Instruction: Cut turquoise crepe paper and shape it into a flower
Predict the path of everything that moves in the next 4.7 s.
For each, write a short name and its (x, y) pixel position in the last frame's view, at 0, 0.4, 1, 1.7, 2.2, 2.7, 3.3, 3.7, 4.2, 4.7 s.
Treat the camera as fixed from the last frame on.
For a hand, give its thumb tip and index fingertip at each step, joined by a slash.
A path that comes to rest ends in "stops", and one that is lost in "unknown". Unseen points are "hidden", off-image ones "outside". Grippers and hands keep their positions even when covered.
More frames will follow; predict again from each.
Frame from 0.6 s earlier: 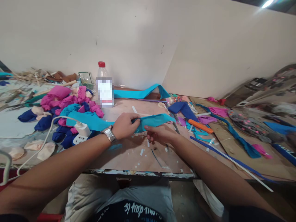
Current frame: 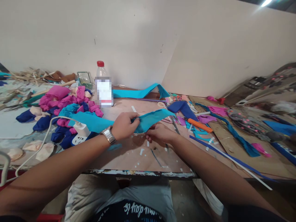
turquoise crepe paper strip: (143, 123) (141, 126) (140, 124) (140, 123) (140, 123) (141, 124) (141, 127) (139, 140) (136, 143) (134, 145)
left hand: (138, 119)/(138, 125) (135, 120)/(132, 126) (134, 119)/(131, 125) (133, 118)/(129, 122) (133, 117)/(129, 122) (134, 118)/(130, 123) (135, 121)/(134, 125) (150, 129)/(146, 132) stops
right hand: (142, 133)/(145, 134) (148, 123)/(145, 113) (153, 113)/(151, 117) (156, 111)/(155, 120) (162, 106)/(157, 114) (159, 112)/(155, 110) (159, 111)/(157, 113) (152, 119)/(151, 120) (149, 126)/(148, 123) (148, 126)/(149, 127)

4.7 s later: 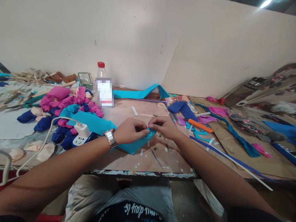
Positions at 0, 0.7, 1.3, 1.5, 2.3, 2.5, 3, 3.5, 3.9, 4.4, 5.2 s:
turquoise crepe paper strip: (135, 146) (135, 146) (136, 146) (136, 146) (138, 141) (137, 140) (137, 138) (138, 142) (139, 144) (141, 143) (142, 142)
left hand: (149, 131)/(146, 135) (149, 132)/(146, 135) (148, 131)/(146, 135) (149, 131)/(146, 135) (152, 125)/(147, 130) (151, 123)/(146, 129) (150, 119)/(143, 127) (148, 131)/(143, 135) (149, 134)/(143, 138) (146, 135)/(136, 139) (145, 135)/(138, 139)
right hand: (148, 126)/(149, 128) (148, 129)/(149, 129) (148, 126)/(149, 130) (149, 124)/(150, 129) (155, 122)/(150, 116) (154, 126)/(148, 115) (152, 129)/(146, 115) (150, 127)/(148, 122) (150, 131)/(150, 129) (148, 134)/(147, 131) (147, 134)/(145, 132)

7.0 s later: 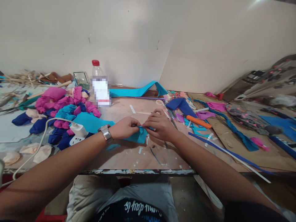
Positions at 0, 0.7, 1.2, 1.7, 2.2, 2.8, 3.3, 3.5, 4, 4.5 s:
turquoise crepe paper strip: (139, 137) (138, 137) (139, 139) (140, 138) (142, 136) (144, 136) (141, 132) (140, 130) (140, 127) (140, 122)
left hand: (139, 129)/(139, 133) (143, 127)/(136, 132) (142, 127)/(140, 132) (142, 130)/(141, 132) (145, 128)/(143, 130) (144, 129)/(141, 133) (135, 126)/(139, 127) (133, 121)/(136, 124) (132, 120)/(136, 120) (128, 116)/(130, 115)
right hand: (144, 127)/(143, 128) (144, 127)/(144, 127) (144, 127)/(144, 127) (144, 128)/(145, 130) (145, 128)/(146, 128) (145, 125)/(148, 127) (150, 121)/(151, 123) (151, 120)/(152, 122) (152, 119)/(152, 121) (153, 116)/(154, 118)

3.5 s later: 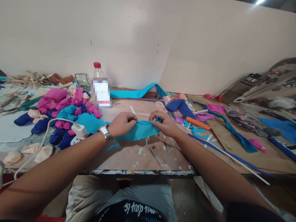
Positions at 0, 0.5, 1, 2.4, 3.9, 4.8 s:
turquoise crepe paper strip: (140, 131) (140, 128) (140, 123) (141, 125) (136, 136) (141, 134)
left hand: (133, 122)/(136, 125) (132, 121)/(136, 121) (129, 117)/(130, 117) (131, 120)/(136, 117) (140, 128)/(136, 133) (141, 127)/(140, 131)
right hand: (151, 121)/(151, 123) (151, 120)/(151, 122) (153, 117)/(153, 119) (149, 121)/(149, 122) (144, 127)/(143, 128) (144, 126)/(144, 127)

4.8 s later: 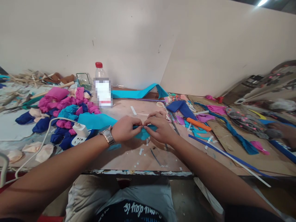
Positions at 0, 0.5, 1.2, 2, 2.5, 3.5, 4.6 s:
left hand: (142, 127)/(141, 131) (143, 127)/(143, 129) (144, 128)/(142, 131) (145, 129)/(144, 132) (144, 130)/(143, 134) (143, 132)/(138, 136) (144, 129)/(140, 133)

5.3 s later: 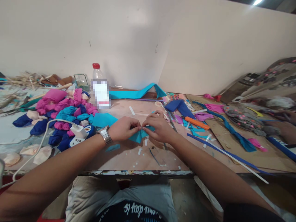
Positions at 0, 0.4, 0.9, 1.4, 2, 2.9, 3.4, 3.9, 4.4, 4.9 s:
turquoise crepe paper strip: (138, 136) (141, 136) (142, 136) (142, 135) (144, 136) (144, 137) (143, 137) (139, 137) (138, 138) (137, 137)
left hand: (141, 128)/(139, 132) (142, 129)/(140, 132) (143, 129)/(140, 132) (142, 131)/(140, 133) (143, 131)/(142, 132) (142, 131)/(138, 136) (142, 133)/(136, 138) (139, 133)/(137, 137) (143, 129)/(136, 135) (142, 129)/(138, 134)

